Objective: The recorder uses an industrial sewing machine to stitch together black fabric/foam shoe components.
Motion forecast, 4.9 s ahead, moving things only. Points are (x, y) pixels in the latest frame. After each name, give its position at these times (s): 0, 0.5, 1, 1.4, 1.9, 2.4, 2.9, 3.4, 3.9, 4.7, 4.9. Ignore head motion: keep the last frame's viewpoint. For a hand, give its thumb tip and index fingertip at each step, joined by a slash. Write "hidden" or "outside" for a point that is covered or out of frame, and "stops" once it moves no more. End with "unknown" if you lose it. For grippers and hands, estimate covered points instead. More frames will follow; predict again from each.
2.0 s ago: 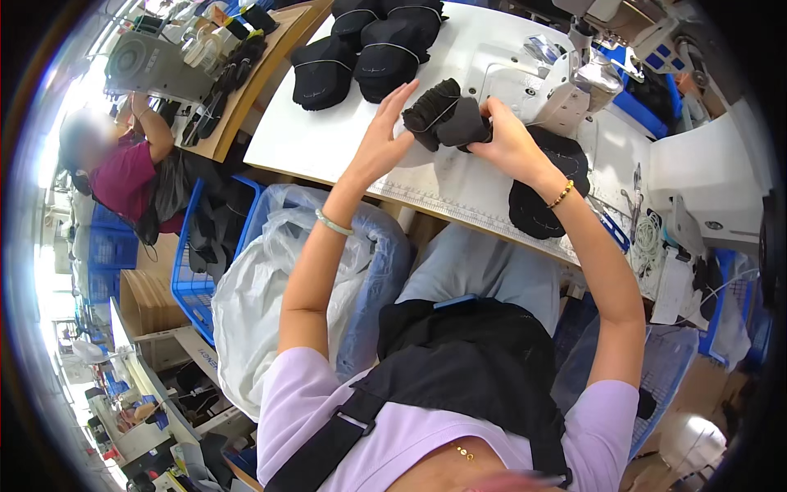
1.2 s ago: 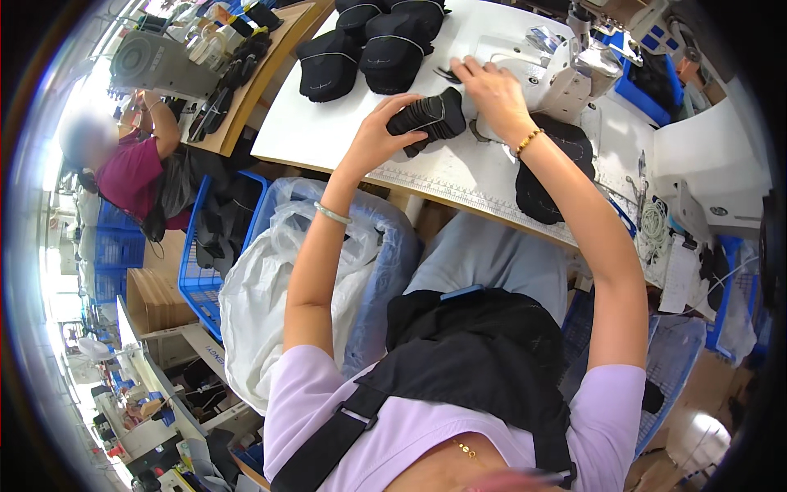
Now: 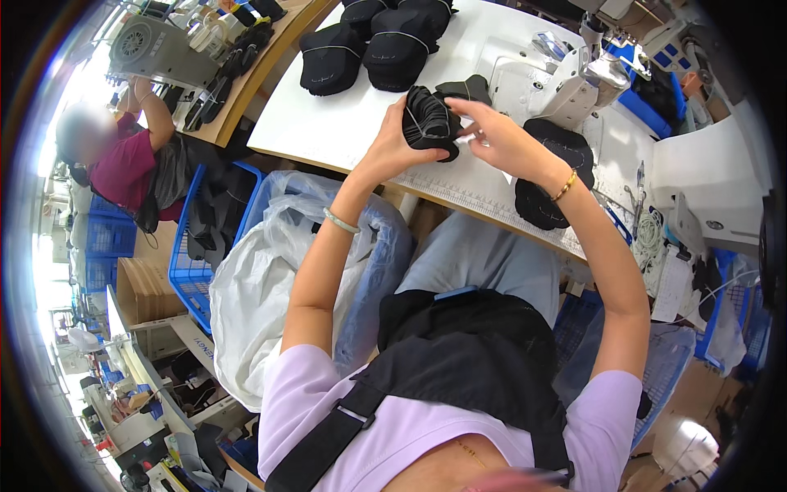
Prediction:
thick stack of black patches: (429, 121) (443, 118) (441, 123) (426, 119) (414, 133) (483, 169) (479, 171) (469, 175) (469, 180) stops
pale rubber band: (427, 128) (437, 83) (515, 127) (649, 238) hidden hidden hidden hidden hidden hidden hidden
left hand: (445, 156)/(413, 96) (448, 158)/(433, 93) (449, 156)/(426, 93) (439, 148)/(406, 93) (373, 136)/(426, 115) (431, 139)/(496, 139) (424, 142)/(490, 136) (410, 142)/(489, 135) (422, 157)/(493, 142) (418, 156)/(482, 146) (423, 160)/(480, 148)
right hand: (468, 145)/(452, 105) (434, 75)/(437, 78) (521, 119)/(519, 121) (660, 240)/(659, 235) (548, 206)/(564, 166) (479, 183)/(477, 128) (482, 183)/(482, 125) (523, 186)/(528, 146) (519, 187)/(525, 151) (534, 171)/(531, 145) (522, 181)/(534, 157)

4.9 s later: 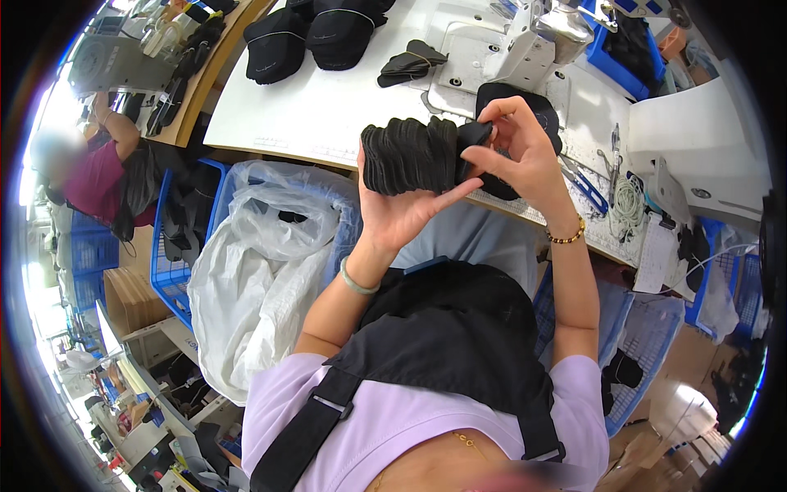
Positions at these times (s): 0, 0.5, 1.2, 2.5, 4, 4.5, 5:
thick stack of black patches: (416, 156) (415, 163) (411, 171) (413, 174) (418, 174) stops
left hand: (365, 139)/(425, 120) (358, 144)/(422, 120) (348, 146)/(427, 119) (353, 151)/(432, 132) (361, 150)/(442, 137) (354, 155)/(438, 136) (357, 155)/(437, 139)
right hand: (470, 150)/(483, 124) (464, 158)/(465, 121) (455, 167)/(471, 140) (451, 177)/(463, 147) (456, 173)/(461, 153) (452, 176)/(461, 157) (456, 175)/(453, 152)

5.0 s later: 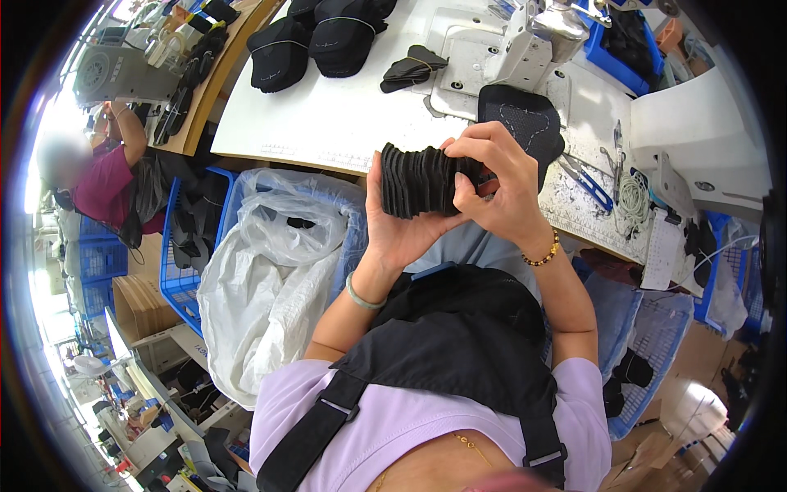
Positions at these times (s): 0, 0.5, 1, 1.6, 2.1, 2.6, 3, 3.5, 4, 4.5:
thick stack of black patches: (422, 182) (421, 181) (417, 173) (388, 128) (337, 128) (348, 111) (366, 121) (353, 109) (430, 51) (465, 5)
thin banded bundle of black patches: (413, 69) (413, 69) (413, 69) (413, 69) (401, 75) (348, 55) (347, 78) (355, 67) (416, 20) hidden
small loose stack of black patches: hidden (474, 160) (535, 137) (591, 99) (598, 100) stops
left hand: (363, 159)/(441, 142) (363, 159)/(437, 136) (365, 153)/(433, 137) (367, 107)/(397, 108) (321, 111)/(338, 109) (347, 92)/(359, 100) (358, 86)/(376, 86) (333, 75)/(375, 75) (396, 23)/(428, 25) outside
right hand: (461, 176)/(457, 154) (463, 163)/(469, 145) (526, 144)/(540, 135) (607, 90)/(613, 86) (413, 83)/(393, 62) (367, 68)/(354, 40) (361, 101)/(338, 73) (371, 109)/(350, 90) (474, 106)/(475, 103) (531, 16)/outside

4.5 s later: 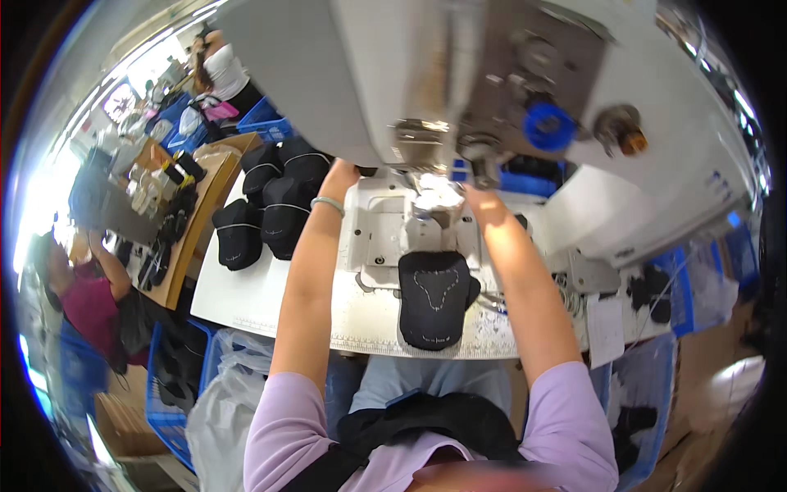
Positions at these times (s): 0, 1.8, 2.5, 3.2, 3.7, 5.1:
black mesh shoe tongue: (434, 298) (434, 298) (434, 298) (434, 298) (434, 298) (414, 302)
left hand: (353, 138)/(361, 138) (330, 159)/(341, 161) (431, 356)/(426, 349) (442, 296)/(444, 296) (458, 313)/(465, 309) (408, 303)/(385, 266)
right hand: (424, 159)/(432, 135) (453, 150)/(441, 146) (450, 168)/(430, 159) (466, 190)/(445, 187) (467, 187)/(446, 185) (431, 314)/(453, 284)

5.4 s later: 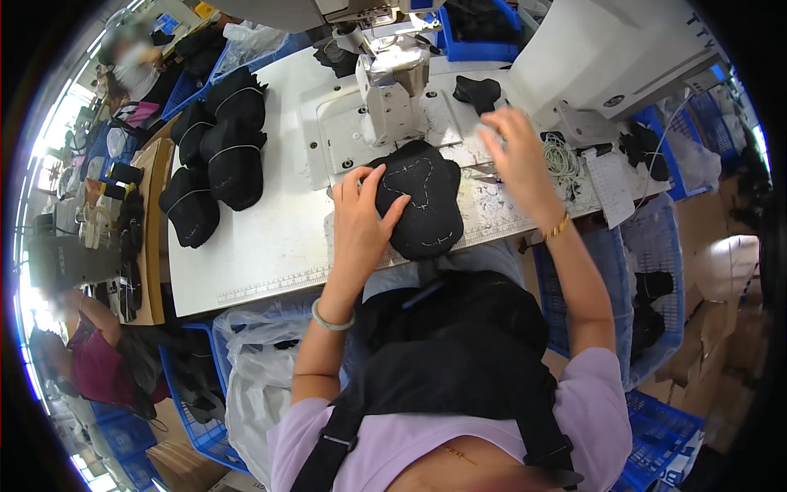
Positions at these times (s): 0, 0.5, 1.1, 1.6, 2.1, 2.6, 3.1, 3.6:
black mesh shoe tongue: (419, 199) (413, 201) (408, 177) (396, 163) (394, 147) (389, 146) (384, 138) (348, 128)
single black T-shaped patch: hidden (472, 95) (483, 144) (391, 152) (394, 125) (391, 126) (384, 120) (327, 109)
left hand: (398, 196)/(374, 160) (397, 199)/(377, 174) (380, 156)/(395, 147) (394, 153)/(397, 137) (387, 129)/(395, 126) (385, 129)/(392, 127) (375, 123)/(385, 121) (327, 110)/(335, 102)
right hand: (477, 140)/(485, 123) (475, 110)/(485, 104) (466, 144)/(473, 135) (423, 160)/(434, 132) (408, 119)/(430, 124) (406, 121)/(428, 124) (441, 116)/(460, 105) (396, 149)/(366, 125)

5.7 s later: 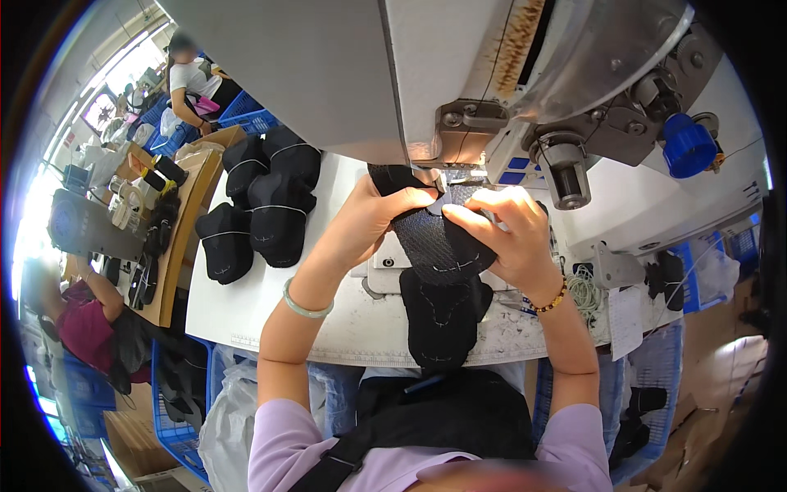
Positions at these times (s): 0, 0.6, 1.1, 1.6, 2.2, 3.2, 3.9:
single black T-shaped patch: (416, 187) (420, 186) (413, 182) (402, 184) (404, 192) (408, 208) (415, 210)
left hand: (429, 194)/(435, 186) (420, 184)/(430, 175) (420, 183)/(428, 174) (420, 182)/(429, 174) (423, 191)/(425, 180) (412, 180)/(421, 178) (418, 193)/(425, 181)
right hand: (459, 244)/(450, 212) (462, 235)/(452, 204) (471, 235)/(455, 224) (486, 231)/(470, 214) (484, 223)/(476, 210) (504, 198)/(501, 183) (493, 219)/(493, 225)

